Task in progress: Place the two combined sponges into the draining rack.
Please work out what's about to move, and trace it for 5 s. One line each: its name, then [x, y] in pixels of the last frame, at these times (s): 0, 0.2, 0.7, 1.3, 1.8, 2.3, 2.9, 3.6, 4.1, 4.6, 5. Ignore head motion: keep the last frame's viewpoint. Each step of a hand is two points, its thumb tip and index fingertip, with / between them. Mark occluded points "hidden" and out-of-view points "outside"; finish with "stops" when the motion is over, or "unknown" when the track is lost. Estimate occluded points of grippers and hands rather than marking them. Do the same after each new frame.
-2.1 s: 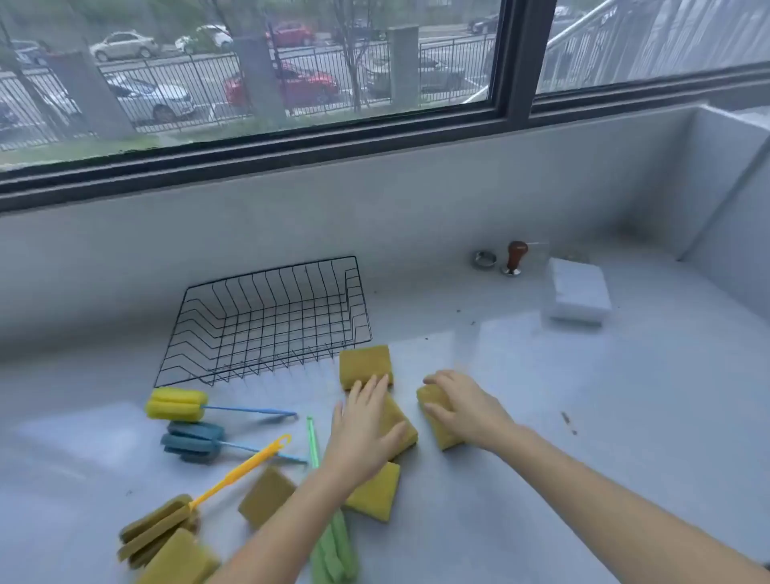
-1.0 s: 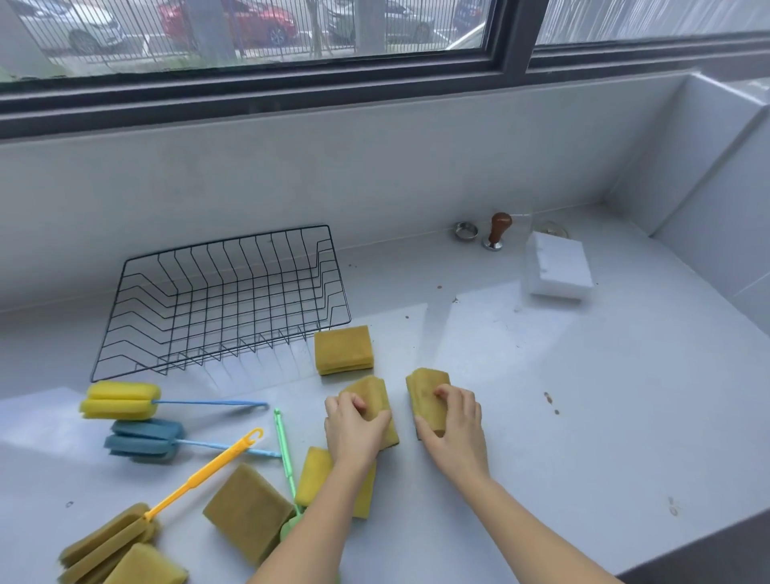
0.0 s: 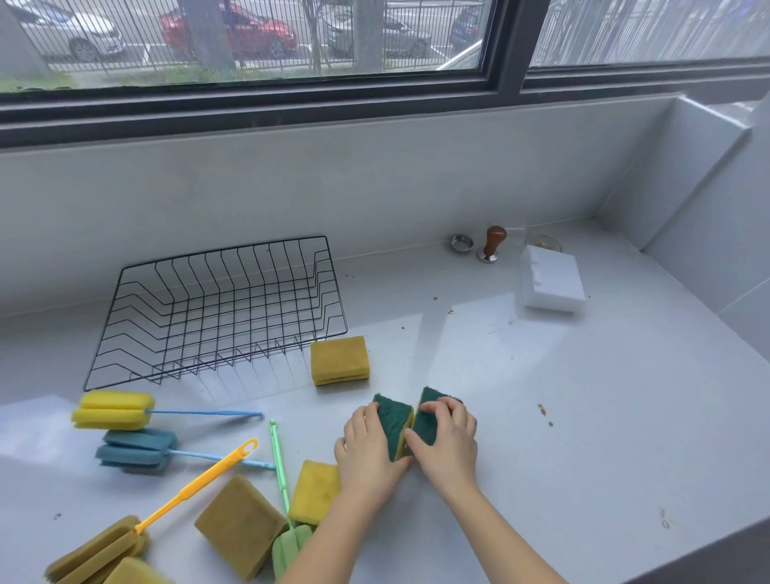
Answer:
yellow and green sponge: [390, 425] [388, 425] [396, 427] [380, 431] [334, 414] [228, 339] [182, 303] [181, 300] [174, 300] stops
yellow and green sponge: [434, 414] [438, 413] [443, 413] [438, 437] [387, 406] [282, 326] [228, 295] stops
left hand: [412, 447]/[372, 400] [393, 449]/[369, 398] [396, 442]/[391, 410] [359, 439]/[383, 400] [319, 426]/[338, 382] [209, 351]/[225, 310] [174, 308]/[190, 279] [173, 311]/[190, 283] [216, 317]/[205, 280] [212, 315]/[200, 284] [235, 372]/[244, 358]
right hand: [408, 430]/[420, 409] [430, 444]/[423, 418] [438, 437]/[442, 412] [470, 460]/[443, 435] [417, 424]/[386, 404] [306, 336]/[275, 320] [242, 303]/[221, 291] [239, 297]/[219, 284] [236, 294]/[235, 280] [228, 315]/[234, 281] [258, 334]/[235, 320]

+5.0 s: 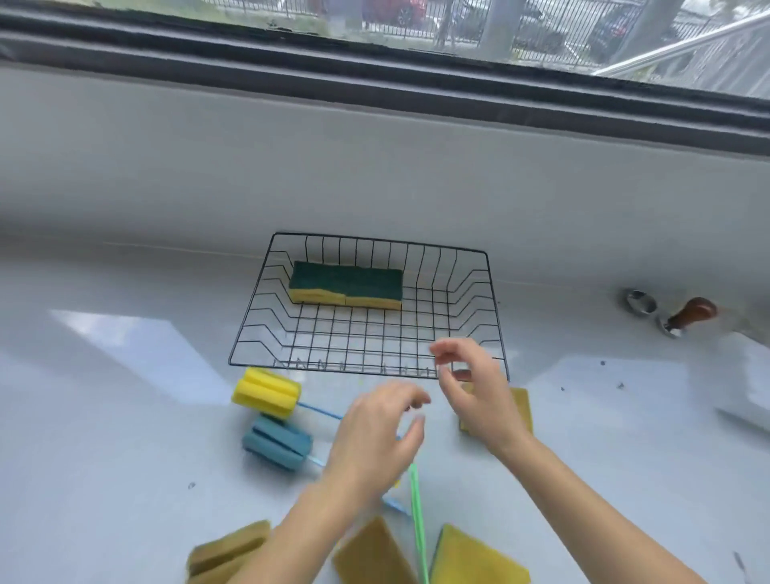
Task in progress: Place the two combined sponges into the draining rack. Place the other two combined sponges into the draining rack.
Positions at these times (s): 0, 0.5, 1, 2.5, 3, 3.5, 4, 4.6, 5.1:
yellow and green sponge: [373, 556] [373, 556] [329, 561] [367, 572] outside outside [395, 294] [386, 280] [440, 272]
yellow and green sponge: [476, 561] [467, 570] [467, 563] [486, 566] [478, 540] [484, 540] [461, 307] [430, 294] [448, 300]
left hand: [421, 416]/[429, 399] outside outside outside/[354, 539] outside/[377, 552] outside/[395, 542] [376, 310]/[402, 270] [380, 291]/[394, 258] [427, 285]/[439, 248]
right hand: [442, 370]/[427, 350] outside/[477, 581] outside/[480, 580] outside/[485, 529] outside/[478, 543] [507, 576]/[479, 527] [469, 325]/[466, 287] [437, 305]/[426, 278] [443, 290]/[439, 251]

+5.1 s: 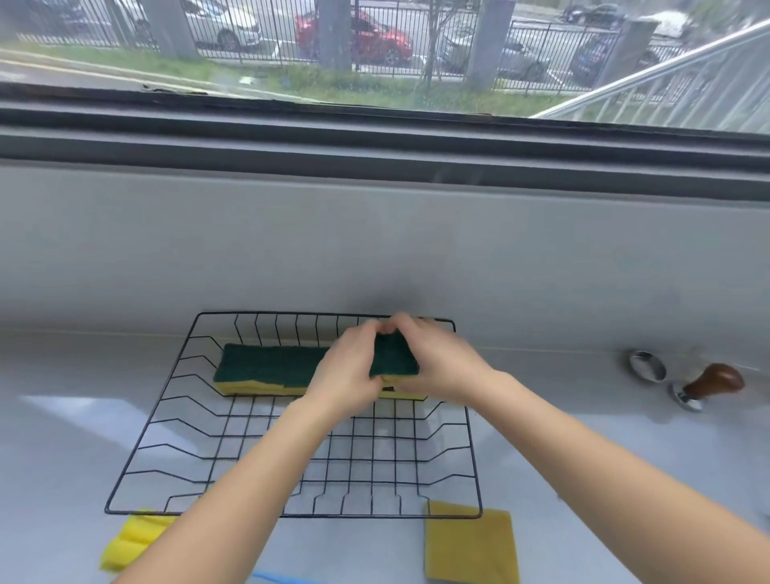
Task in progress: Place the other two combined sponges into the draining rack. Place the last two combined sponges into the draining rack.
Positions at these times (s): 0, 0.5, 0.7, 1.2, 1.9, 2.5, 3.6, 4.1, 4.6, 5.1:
yellow and green sponge: [470, 547] [470, 547] [470, 547] [470, 547] [470, 547] outside outside outside outside outside
left hand: [374, 374]/[388, 326] [385, 369]/[386, 340] [383, 370]/[386, 342] [394, 400]/[381, 347] outside outside outside outside outside outside
right hand: [392, 383]/[386, 332] [417, 373]/[415, 347] [416, 375]/[416, 348] [418, 387]/[414, 356] outside outside outside outside outside outside

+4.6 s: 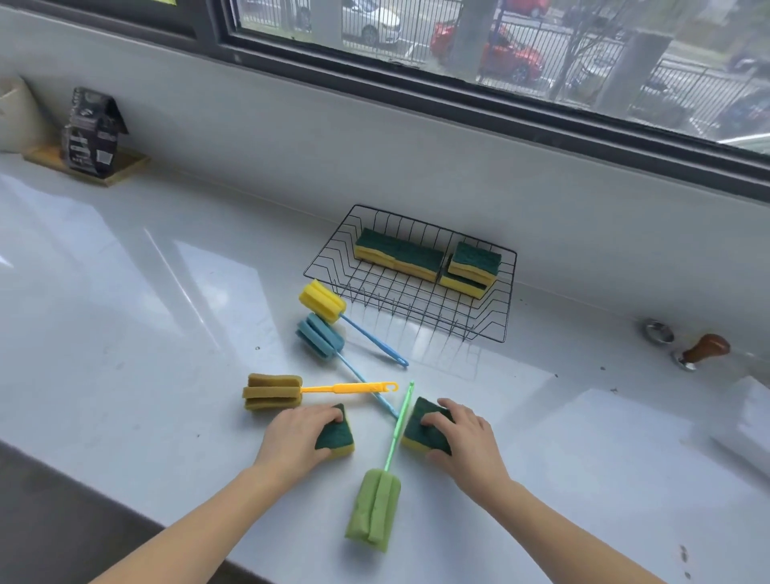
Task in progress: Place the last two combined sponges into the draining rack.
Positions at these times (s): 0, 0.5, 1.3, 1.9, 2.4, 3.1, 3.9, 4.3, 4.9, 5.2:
yellow and green sponge: [327, 432] [332, 399] [372, 235] [387, 226] [382, 226] stops
yellow and green sponge: [430, 427] [443, 406] [420, 254] [422, 243] stops
left hand: [330, 447]/[341, 418] [337, 411]/[354, 390] [368, 251]/[386, 237] [383, 234]/[400, 227] [381, 237]/[396, 226] [373, 234]/[393, 226] [378, 248]/[392, 231] [389, 243]/[382, 239] [370, 221]/[392, 239] [365, 222]/[382, 240]
right hand: [434, 450]/[423, 421] [443, 423]/[433, 404] [419, 261]/[412, 251] [417, 247]/[412, 237] [418, 246]/[412, 234] [421, 248]/[415, 236] [409, 267]/[414, 240] [409, 254]/[424, 246] [439, 239]/[413, 268] [469, 257]/[452, 293]

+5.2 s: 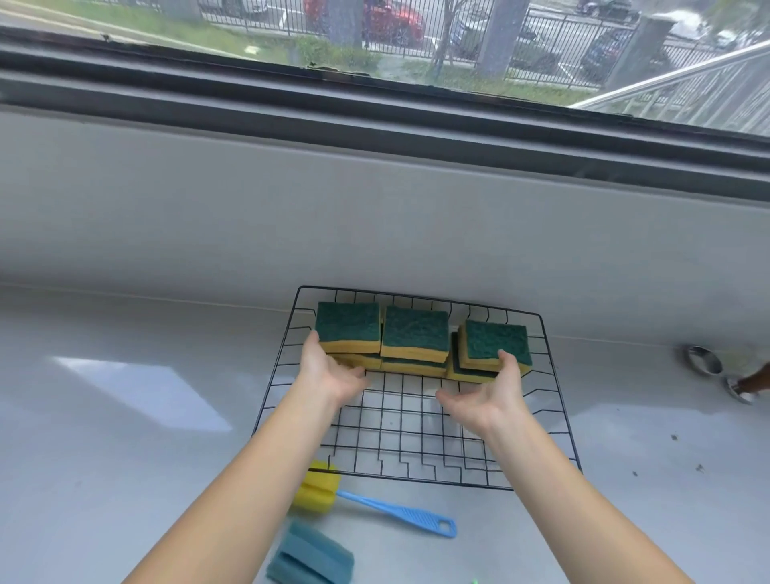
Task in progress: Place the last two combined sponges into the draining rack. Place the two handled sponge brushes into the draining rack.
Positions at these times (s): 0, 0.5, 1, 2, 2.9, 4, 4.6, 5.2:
yellow sponge brush with blue handle: [339, 494] [339, 494] [339, 494] [329, 507] [386, 550] [386, 391] [374, 405] [376, 388]
teal sponge brush with light blue handle: [312, 557] [312, 557] [312, 557] [360, 563] outside [383, 426] [369, 446] [368, 441]
left hand: [325, 326]/[353, 337] [326, 340]/[344, 361] outside [368, 579]/[369, 568] outside [400, 412]/[406, 405] [364, 401]/[369, 379] [318, 433]/[348, 411]
right hand: [493, 347]/[471, 390] [494, 340]/[466, 373] [433, 570]/[410, 563] [339, 523]/[341, 523] [415, 565]/[403, 567] [405, 402]/[386, 394] [421, 415]/[412, 402] [424, 397]/[409, 379]

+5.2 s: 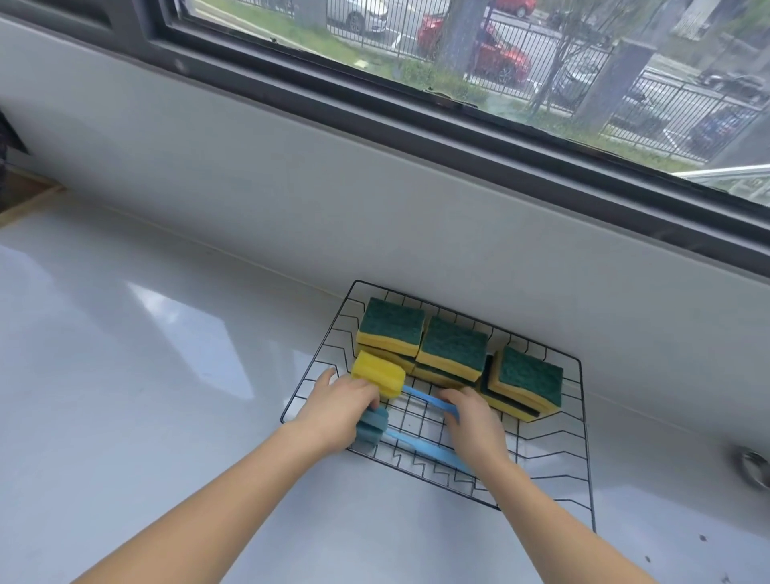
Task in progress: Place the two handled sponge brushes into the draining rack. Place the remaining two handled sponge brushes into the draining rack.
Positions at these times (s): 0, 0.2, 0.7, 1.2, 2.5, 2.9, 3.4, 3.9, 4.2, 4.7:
brown sponge brush with orange handle: outside outside outside outside outside outside outside [422, 429] [413, 377] [411, 380]
green sponge brush: outside outside outside outside outside outside outside [385, 440] [407, 400] [407, 417]
left hand: [344, 409]/[375, 399] [340, 410]/[372, 399] [347, 406]/[377, 396] outside outside outside outside [411, 489]/[429, 479] [434, 414]/[446, 403] [420, 405]/[429, 421]
right hand: [447, 411]/[436, 390] [452, 414]/[438, 395] [451, 426]/[436, 423] outside outside outside outside [463, 469]/[462, 463] [452, 404]/[448, 397] [441, 409]/[436, 401]

